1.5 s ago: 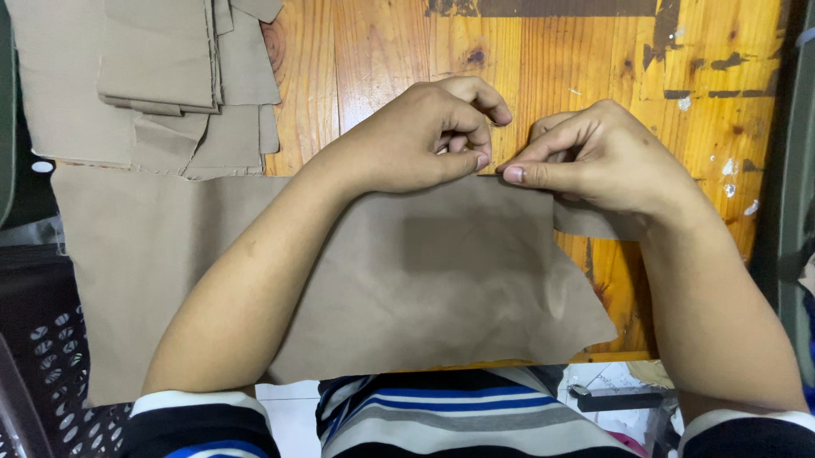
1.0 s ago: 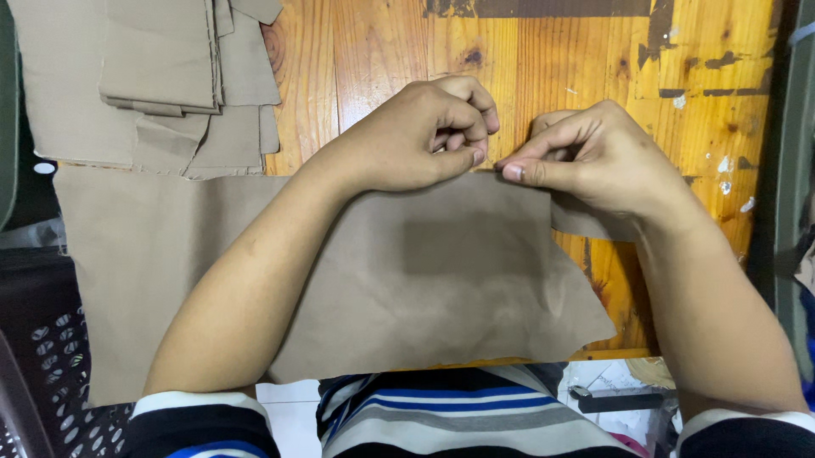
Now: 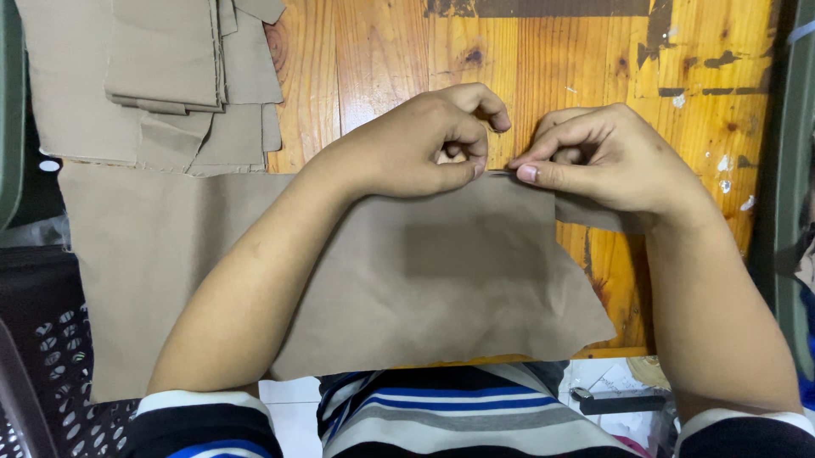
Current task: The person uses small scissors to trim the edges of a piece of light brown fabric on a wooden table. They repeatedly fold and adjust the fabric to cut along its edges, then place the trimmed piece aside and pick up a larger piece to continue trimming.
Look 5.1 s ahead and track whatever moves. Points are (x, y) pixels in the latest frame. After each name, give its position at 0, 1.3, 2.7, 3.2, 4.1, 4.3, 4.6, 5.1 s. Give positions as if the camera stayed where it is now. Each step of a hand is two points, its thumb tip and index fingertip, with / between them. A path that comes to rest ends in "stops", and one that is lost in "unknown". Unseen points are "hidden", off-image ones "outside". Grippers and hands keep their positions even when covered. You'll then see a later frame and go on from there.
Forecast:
left hand: (477, 169)/(469, 178) (473, 169)/(472, 178) (469, 164)/(467, 176) (463, 165)/(473, 174) (466, 160)/(464, 170) (467, 159)/(465, 170) (466, 159)/(464, 169) (454, 170)/(474, 176)
right hand: (521, 178)/(515, 172) (513, 188)/(503, 168) (506, 186)/(502, 166) (504, 177)/(501, 167) (499, 176)/(496, 162) (498, 174)/(495, 164) (495, 175)/(493, 163) (507, 178)/(499, 160)

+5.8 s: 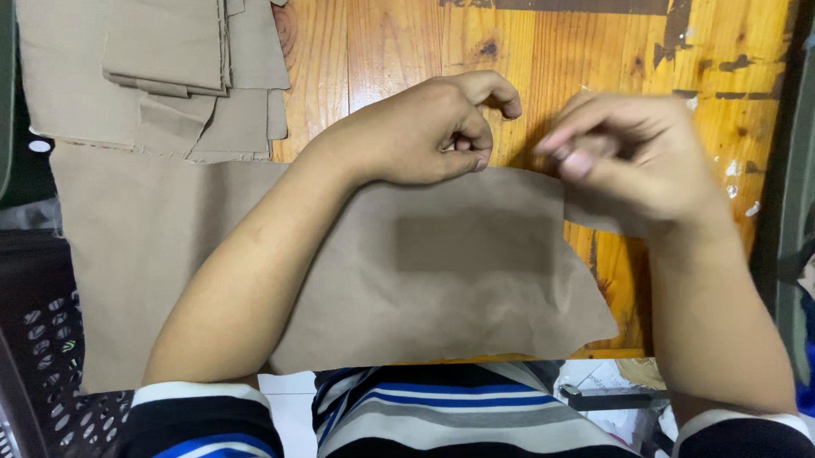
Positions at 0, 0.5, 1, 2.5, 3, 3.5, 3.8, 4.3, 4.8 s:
small black thread scissors: (567, 153) (515, 163) (503, 162) (553, 167) (572, 146) (543, 146) (551, 124) (526, 164) (504, 175)
large light brown fabric piece: (354, 265) (347, 263) (342, 264) (344, 265) (338, 277) (347, 280) (357, 284) (346, 280) (346, 277)
left hand: (482, 159)/(465, 172) (483, 153)/(472, 168) (482, 151)/(468, 163) (446, 158)/(472, 159) (452, 174)/(452, 169) (454, 175)/(464, 167) (466, 168)/(459, 185) (470, 168)/(459, 184) (471, 162)/(468, 166)
right hand: (557, 163)/(546, 145) (514, 167)/(510, 161) (502, 166)/(502, 161) (530, 203)/(530, 164) (530, 149)/(536, 164) (500, 136)/(510, 167) (548, 129)/(516, 146) (511, 184)/(494, 155) (501, 187)/(491, 173)

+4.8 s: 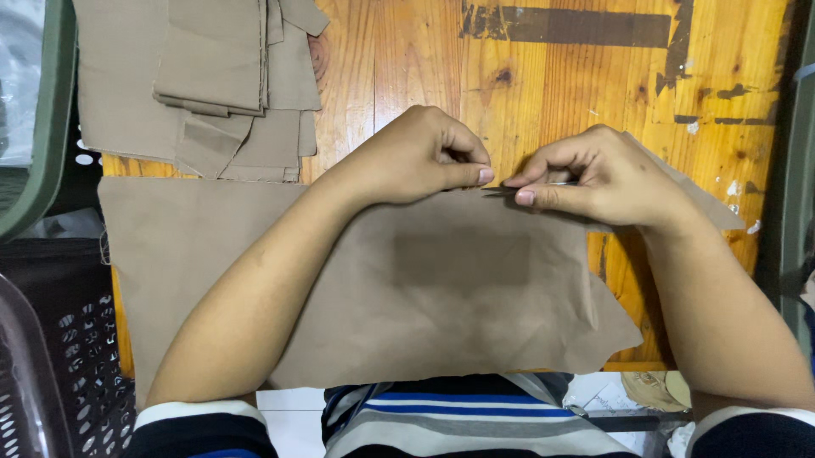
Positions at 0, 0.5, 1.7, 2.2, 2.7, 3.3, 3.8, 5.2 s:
small black thread scissors: (520, 191) (529, 175) (507, 192) (544, 193) (546, 193) (519, 188) (514, 189) (512, 192)
left hand: (490, 179)/(487, 182) (479, 173)/(491, 176) (478, 160)/(482, 172) (498, 171)/(466, 193) (508, 195)/(517, 173) (502, 177)/(506, 156) stops
right hand: (517, 202)/(507, 189) (515, 181)/(514, 180) (503, 190)/(506, 198) (554, 186)/(543, 197) (560, 185)/(542, 195) (521, 190)/(523, 197) (517, 189)/(522, 196) (510, 194)/(517, 196)

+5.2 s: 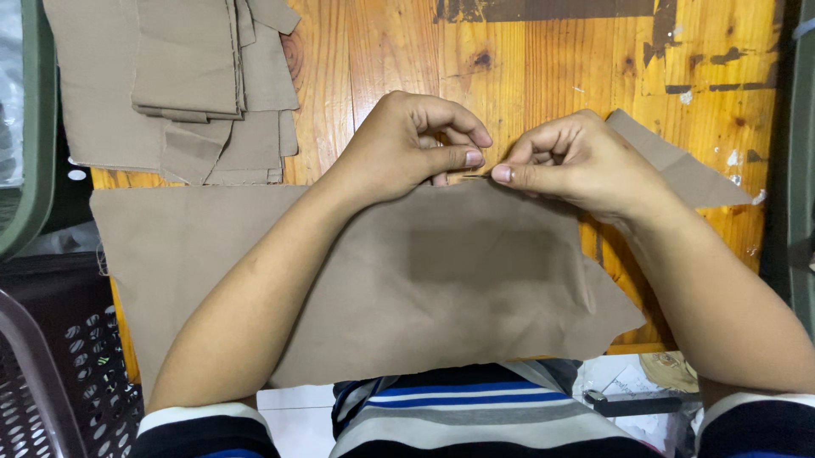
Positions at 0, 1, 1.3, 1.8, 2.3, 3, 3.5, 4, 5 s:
small black thread scissors: (494, 177) (511, 184) (540, 196) (478, 159) (467, 175) (440, 181) (437, 181) (437, 182) (499, 204)
large light brown fabric piece: (367, 281) (368, 284) (369, 279) (359, 283) (355, 280) (344, 278) (344, 279) (344, 279) (371, 280)
left hand: (478, 161)/(487, 145) (458, 139)/(466, 156) (445, 200)/(443, 191) (436, 181)/(437, 186) (422, 168)/(421, 175) (423, 164)/(421, 175) (421, 165)/(418, 175) (421, 165)/(417, 175) (385, 203)/(397, 182)
right hand: (492, 179)/(500, 180) (505, 185)/(497, 177) (531, 237)/(498, 184) (492, 144)/(463, 147) (470, 173)/(477, 185) (441, 181)/(459, 197) (437, 181)/(452, 197) (439, 184)/(449, 196) (499, 240)/(488, 198)

